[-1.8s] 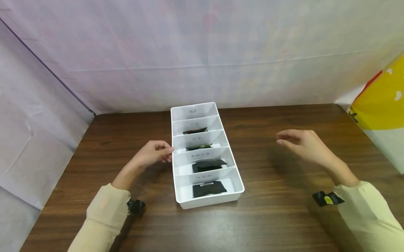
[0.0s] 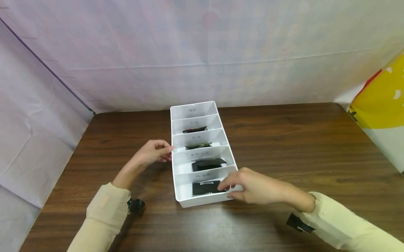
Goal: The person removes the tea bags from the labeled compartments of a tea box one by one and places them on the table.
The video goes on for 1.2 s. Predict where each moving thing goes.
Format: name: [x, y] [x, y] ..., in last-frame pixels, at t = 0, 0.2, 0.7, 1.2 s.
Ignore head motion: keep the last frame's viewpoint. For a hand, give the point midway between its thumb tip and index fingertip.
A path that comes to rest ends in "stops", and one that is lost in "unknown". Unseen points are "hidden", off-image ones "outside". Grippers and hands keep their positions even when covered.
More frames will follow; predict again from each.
right hand: [228, 190] [229, 192] [230, 190] [230, 175]

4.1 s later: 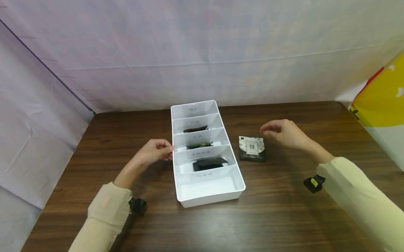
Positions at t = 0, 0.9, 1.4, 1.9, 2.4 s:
white and black tea bag: [252, 148] [249, 146] [245, 134] [244, 126] [243, 126]
right hand: [267, 132] [255, 152] [252, 139] [251, 132] [251, 131]

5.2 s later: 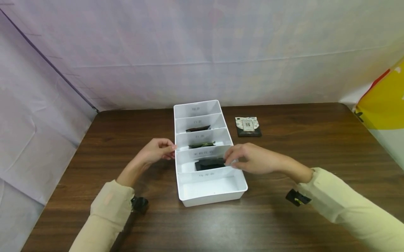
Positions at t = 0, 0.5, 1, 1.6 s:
green and black tea bag: [213, 162] [213, 158] [213, 153] [219, 145]
right hand: [234, 165] [234, 157] [234, 152] [240, 133]

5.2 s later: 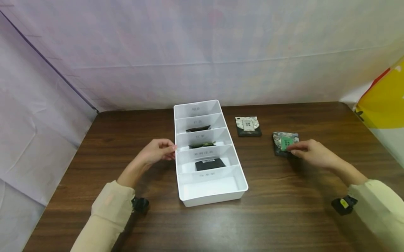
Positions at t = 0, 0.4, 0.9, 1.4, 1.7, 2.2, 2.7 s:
green and black tea bag: [286, 143] [283, 137] [277, 127] [275, 126] [276, 126] [276, 126] hidden
right hand: [292, 149] [289, 143] [283, 132] [282, 130] [282, 126] [273, 120] [259, 124]

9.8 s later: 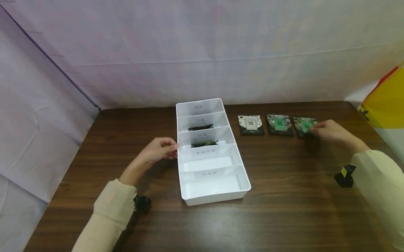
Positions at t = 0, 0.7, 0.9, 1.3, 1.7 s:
right hand: [313, 130] [313, 127] [313, 125] [305, 109] [281, 105]

